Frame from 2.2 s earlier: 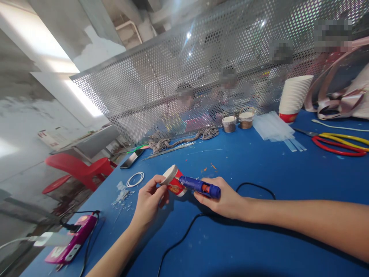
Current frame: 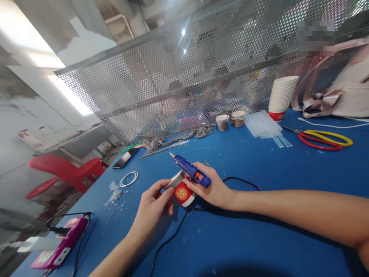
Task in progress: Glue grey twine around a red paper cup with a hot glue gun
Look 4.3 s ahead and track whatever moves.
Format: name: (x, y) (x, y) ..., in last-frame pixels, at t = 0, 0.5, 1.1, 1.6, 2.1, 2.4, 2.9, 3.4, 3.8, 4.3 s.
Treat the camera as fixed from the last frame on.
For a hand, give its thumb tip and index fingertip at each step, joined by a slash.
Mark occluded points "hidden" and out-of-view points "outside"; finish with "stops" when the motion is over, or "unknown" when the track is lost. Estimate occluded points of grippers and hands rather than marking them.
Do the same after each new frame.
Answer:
red paper cup wrapped with grey twine: (183, 192) (183, 192) (183, 194) (182, 197) (179, 192) (178, 189) (178, 184) (172, 179) (169, 177) (168, 177)
blue hot glue gun: (192, 171) (192, 171) (191, 172) (190, 172) (188, 176) (188, 177) (192, 175) (199, 180) (194, 186) (193, 184)
left hand: (175, 186)/(175, 187) (174, 188)/(175, 189) (174, 189)/(176, 190) (171, 191)/(176, 197) (172, 191)/(179, 186) (174, 192)/(177, 192) (176, 191)/(172, 192) (166, 183)/(163, 183) stops
right hand: (186, 180)/(189, 179) (186, 181)/(188, 179) (185, 182)/(188, 180) (184, 184)/(186, 179) (185, 186)/(186, 183) (184, 186)/(185, 183) (186, 189)/(186, 182) (192, 190)/(195, 190) (189, 196)/(196, 198) (189, 194)/(197, 198)

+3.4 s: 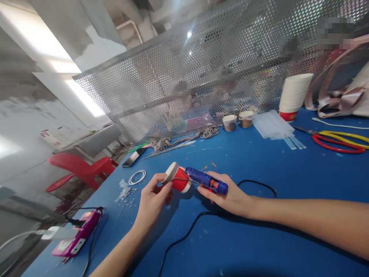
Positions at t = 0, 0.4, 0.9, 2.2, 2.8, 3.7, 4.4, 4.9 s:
blue hot glue gun: (205, 180) (201, 185) (200, 184) (198, 183) (202, 168) (201, 181) (200, 186) (198, 189)
right hand: (198, 190)/(202, 190) (196, 195)/(202, 198) (196, 194)/(203, 197) (197, 193)/(206, 195) (200, 183)/(201, 180) (200, 191)/(206, 194) (199, 196)/(207, 198) (197, 199)/(206, 201)

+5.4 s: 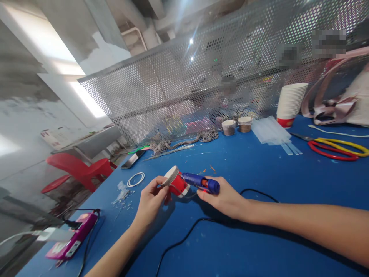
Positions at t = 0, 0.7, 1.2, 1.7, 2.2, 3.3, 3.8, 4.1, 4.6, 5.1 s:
red paper cup wrapped with grey twine: (177, 182) (176, 182) (176, 182) (177, 182) (177, 182) (189, 197) (189, 198) (189, 198) (187, 197) (186, 200)
blue hot glue gun: (199, 182) (199, 184) (199, 181) (199, 183) (200, 183) (194, 177) (195, 177) (195, 178) (196, 174) (195, 174)
left hand: (170, 186)/(170, 188) (168, 186)/(170, 188) (169, 186)/(170, 188) (170, 187)/(170, 189) (170, 185)/(171, 188) (184, 189)/(184, 193) (184, 192)/(183, 194) (183, 192)/(181, 197) (179, 192)/(179, 197) (175, 193)/(179, 201)
right hand: (198, 193)/(205, 197) (198, 195)/(206, 198) (198, 195)/(206, 200) (198, 194)/(205, 198) (198, 193)/(206, 197) (192, 189)/(194, 185) (191, 189)/(194, 185) (192, 190)/(193, 185) (193, 187)/(194, 183) (191, 189)/(190, 183)

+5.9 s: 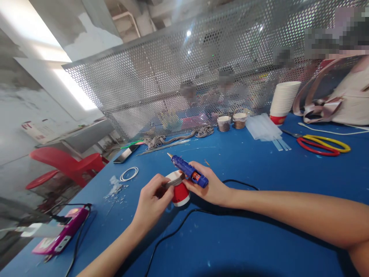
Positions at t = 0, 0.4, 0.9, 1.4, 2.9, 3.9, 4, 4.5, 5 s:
red paper cup wrapped with grey twine: (179, 190) (179, 191) (166, 172) (165, 173) (167, 176) (168, 176) (168, 176) (173, 180) (178, 189)
blue hot glue gun: (189, 171) (191, 172) (193, 184) (192, 184) (192, 180) (193, 174) (192, 174) (194, 173) (188, 179)
left hand: (172, 186)/(173, 190) (172, 185)/(172, 191) (163, 180)/(164, 180) (164, 180)/(166, 184) (162, 180)/(161, 186) (163, 180)/(161, 186) (164, 180)/(161, 186) (168, 181)/(164, 188) (174, 184)/(170, 193)
right hand: (185, 182)/(184, 176) (185, 184)/(186, 179) (187, 193)/(193, 193) (187, 193)/(193, 196) (189, 189)/(196, 192) (186, 187)/(190, 191) (186, 187)/(192, 192) (185, 186)/(190, 183) (185, 190)/(188, 187)

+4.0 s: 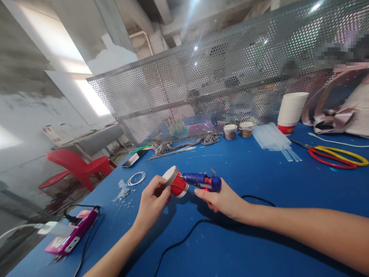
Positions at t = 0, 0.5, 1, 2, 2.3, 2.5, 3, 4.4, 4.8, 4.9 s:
red paper cup wrapped with grey twine: (176, 182) (180, 186) (186, 195) (189, 201) (187, 201) (187, 202) (188, 195) (175, 178) stops
blue hot glue gun: (200, 181) (202, 180) (195, 186) (196, 182) (197, 178) (197, 176) (195, 180) (199, 194) stops
left hand: (172, 185)/(169, 191) (176, 187)/(172, 194) (182, 190)/(178, 199) (181, 192)/(179, 202) (178, 192)/(177, 202) (177, 191)/(176, 201) (179, 191)/(185, 186) (171, 185)/(167, 189) stops
right hand: (193, 194)/(200, 199) (193, 193)/(198, 189) (192, 196)/(195, 193) (194, 192)/(196, 189) (194, 189)/(195, 185) (193, 190)/(192, 183) (194, 194)/(192, 187) (196, 202)/(202, 204) stops

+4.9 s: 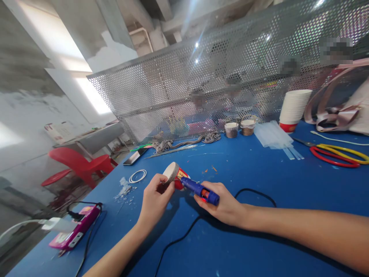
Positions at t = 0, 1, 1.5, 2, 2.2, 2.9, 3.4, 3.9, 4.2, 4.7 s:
red paper cup wrapped with grey twine: (176, 176) (178, 177) (177, 177) (184, 186) (186, 189) (190, 196) (189, 194) (182, 189) stops
blue hot glue gun: (198, 190) (198, 191) (196, 192) (197, 184) (196, 183) (197, 177) (198, 175) (201, 170) (207, 166) (209, 163)
left hand: (174, 183)/(169, 187) (174, 183)/(170, 187) (174, 183)/(169, 186) (181, 185)/(179, 189) (184, 186)/(182, 191) (185, 190)/(185, 190) (181, 188)/(182, 194) (168, 179)/(176, 194) (169, 182)/(178, 181) (147, 168)/(152, 177)
right hand: (196, 199)/(203, 202) (195, 198)/(204, 202) (194, 200)/(204, 204) (190, 195)/(193, 189) (192, 194)/(195, 191) (193, 188)/(195, 184) (194, 186)/(196, 183) (197, 180)/(200, 179) (201, 176)/(204, 176) (203, 172)/(206, 171)

